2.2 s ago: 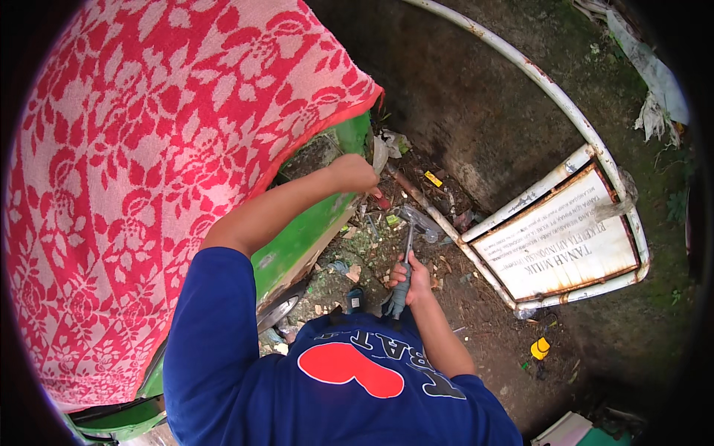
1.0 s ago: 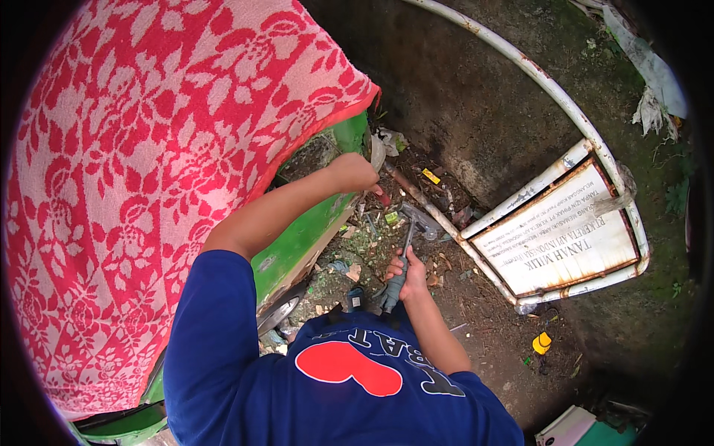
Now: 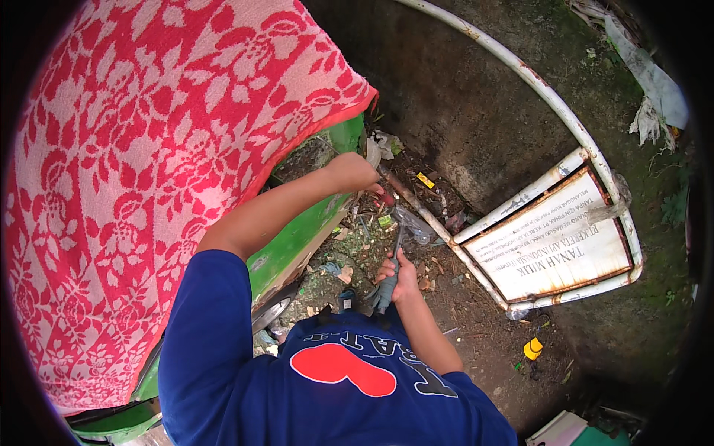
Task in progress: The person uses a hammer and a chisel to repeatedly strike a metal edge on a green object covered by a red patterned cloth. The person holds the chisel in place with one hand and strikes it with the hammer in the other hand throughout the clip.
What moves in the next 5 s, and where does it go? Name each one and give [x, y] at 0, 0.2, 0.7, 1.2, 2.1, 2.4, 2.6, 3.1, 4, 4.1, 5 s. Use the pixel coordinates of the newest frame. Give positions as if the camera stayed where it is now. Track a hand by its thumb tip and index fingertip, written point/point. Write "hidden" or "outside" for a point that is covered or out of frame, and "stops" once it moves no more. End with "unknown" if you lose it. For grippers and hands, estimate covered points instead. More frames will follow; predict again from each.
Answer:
red-handled chisel: [382, 193] [383, 192] [381, 193] [380, 193] [382, 196] [381, 193] [383, 191] [383, 197] [369, 196] [367, 197] [385, 187]
metal hammer with gray grip: [396, 252] [395, 251] [406, 250] [401, 250] [400, 249] [401, 250] [412, 250] [431, 252] [452, 245] [451, 241] [441, 240]
left hand: [378, 197]/[360, 182] [379, 196]/[360, 181] [377, 195]/[360, 181] [377, 196]/[359, 182] [379, 195]/[361, 182] [379, 196]/[362, 183] [381, 195]/[366, 183] [381, 207]/[375, 186] [379, 189]/[354, 186] [380, 191]/[354, 187] [385, 204]/[371, 183]
right hand: [401, 245]/[390, 253] [398, 246]/[387, 253] [410, 244]/[398, 249] [409, 246]/[396, 253] [408, 245]/[395, 253] [411, 245]/[400, 253] [418, 245]/[406, 251] [437, 248]/[424, 254] [459, 239]/[443, 246] [456, 237]/[441, 244] [447, 234]/[434, 242]

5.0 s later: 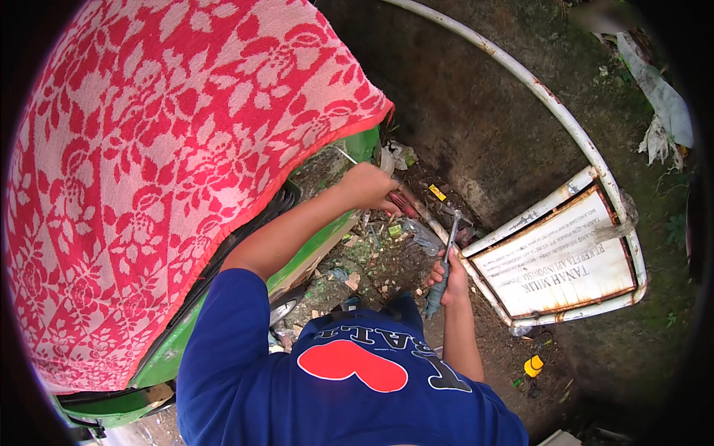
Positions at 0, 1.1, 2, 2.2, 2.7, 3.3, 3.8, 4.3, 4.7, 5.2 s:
red-handled chisel: [396, 198] [398, 198] [394, 199] [392, 201] [393, 201] [392, 203] [392, 202] [379, 208] stops
metal hammer with gray grip: [447, 253] [434, 259] [414, 258] [410, 260] [419, 262] [411, 264] [421, 263] [414, 268] [400, 270] [392, 265]
left hand: [395, 216]/[383, 195] [399, 211]/[384, 195] [390, 210]/[379, 194] [388, 211]/[378, 195] [388, 213]/[378, 194] [389, 211]/[378, 194] [387, 215]/[375, 196] [375, 219]/[362, 199] stops
right hand: [454, 248]/[441, 255] [440, 254]/[427, 260] [422, 253]/[409, 262] [420, 254]/[408, 263] [422, 256]/[411, 265] [423, 258]/[411, 268] [427, 258]/[416, 268] [421, 262]/[409, 273] [404, 263]/[397, 274] [397, 263]/[390, 276]

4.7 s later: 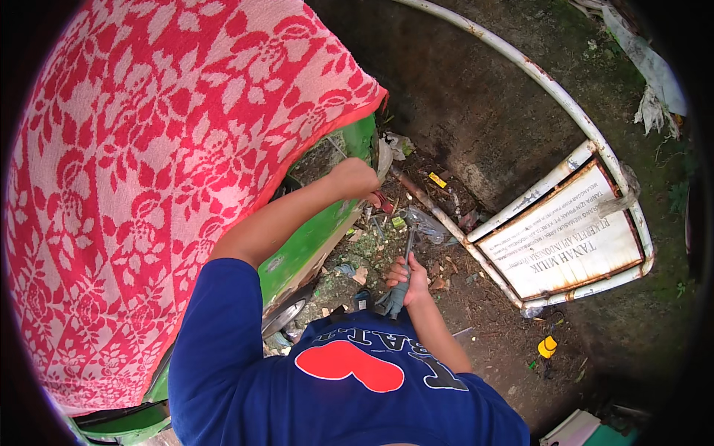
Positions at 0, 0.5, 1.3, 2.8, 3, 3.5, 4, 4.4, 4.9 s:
metal hammer with gray grip: [407, 259] [398, 255] [403, 258] [409, 257] [397, 255] [409, 255] [408, 252] [443, 258] [471, 240]
left hand: [373, 208]/[360, 189] [373, 210]/[361, 191] [371, 208]/[360, 188] [376, 208]/[365, 189] [377, 208]/[365, 189] [376, 207]/[365, 188] [381, 206]/[370, 187] [383, 204]/[384, 189] [367, 190]/[374, 179]
right hand: [411, 251]/[404, 263] [403, 252]/[397, 265] [409, 250]/[403, 262] [410, 252]/[403, 264] [403, 250]/[395, 265] [413, 247]/[405, 259] [415, 248]/[406, 264] [450, 252]/[438, 267] [478, 232]/[467, 248]

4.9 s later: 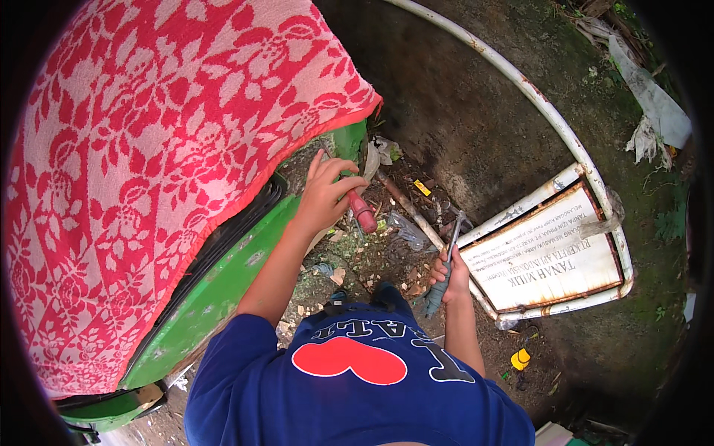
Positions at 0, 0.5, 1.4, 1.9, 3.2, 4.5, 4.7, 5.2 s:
red-handled chisel: [354, 200] [328, 222] [325, 207] [320, 201] [315, 193] [312, 192] [310, 191] [325, 179]
metal hammer with gray grip: [451, 251] [466, 217] [453, 212] [454, 213] [451, 176] [446, 186] [444, 185] [430, 188]
left hand: [352, 193]/[360, 184] [338, 209]/[340, 201] [337, 191]/[334, 185] [336, 182]/[332, 176] [328, 184]/[326, 180] [327, 174]/[324, 171] [327, 173]/[325, 168] [339, 169]/[332, 156]
right hand: [458, 244]/[446, 258] [471, 209]/[464, 228] [457, 202]/[452, 221] [459, 204]/[453, 223] [449, 198]/[438, 184] [447, 205]/[437, 189] [444, 205]/[435, 188] [434, 212]/[426, 193]

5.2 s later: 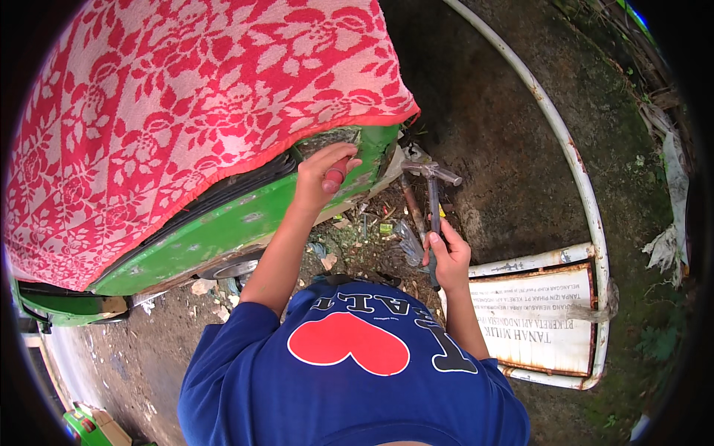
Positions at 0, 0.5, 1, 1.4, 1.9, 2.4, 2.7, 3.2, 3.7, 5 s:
red-handled chisel: [338, 168] [344, 159] [333, 166] [325, 178] [330, 179] [326, 176] [328, 171] [332, 167] [336, 170] [326, 169]
metal hammer with gray grip: [435, 213] [386, 238] [395, 228] [410, 229] [410, 231] [403, 232] [354, 260] [333, 235] [331, 235] [385, 247]
left hand: [355, 163]/[352, 149] [360, 157]/[354, 144] [357, 161]/[349, 153] [351, 171]/[343, 168] [356, 171]/[347, 168] [349, 168]/[338, 168] [351, 163]/[338, 162] [353, 161]/[339, 162] [357, 167]/[343, 166] [341, 169]/[344, 155]
right hand: [431, 237]/[430, 216] [398, 256]/[389, 236] [399, 255]/[399, 229] [410, 256]/[415, 231] [409, 260]/[416, 234] [402, 261]/[408, 234] [367, 276]/[361, 257] [352, 267]/[337, 245] [352, 266]/[339, 244] [373, 276]/[384, 254]

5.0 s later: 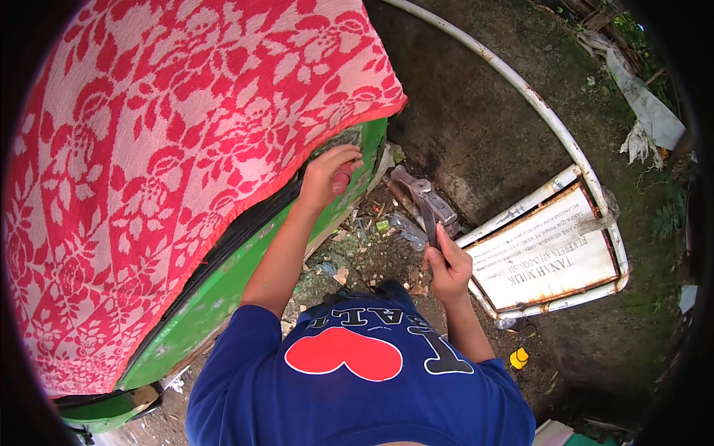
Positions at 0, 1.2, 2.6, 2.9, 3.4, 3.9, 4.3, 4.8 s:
red-handled chisel: [344, 173] [352, 177] [361, 167] [359, 176] [338, 188] [334, 194] [343, 190] [342, 179]
metal hammer with gray grip: [430, 221] [417, 224] [403, 232] [403, 256] [416, 236] [424, 230] [429, 215] [447, 212]
left hand: [357, 168]/[358, 154] [363, 171]/[369, 159] [374, 157]/[375, 149] [372, 164]/[373, 156] [360, 172]/[356, 165] [356, 175]/[351, 167] [363, 173]/[352, 169] [353, 170]/[352, 163]
right hand: [427, 250]/[432, 227] [418, 250]/[421, 224] [411, 252]/[414, 230] [411, 264]/[413, 248] [414, 260]/[419, 239] [422, 255]/[428, 233] [433, 242]/[436, 219] [451, 234]/[453, 212]

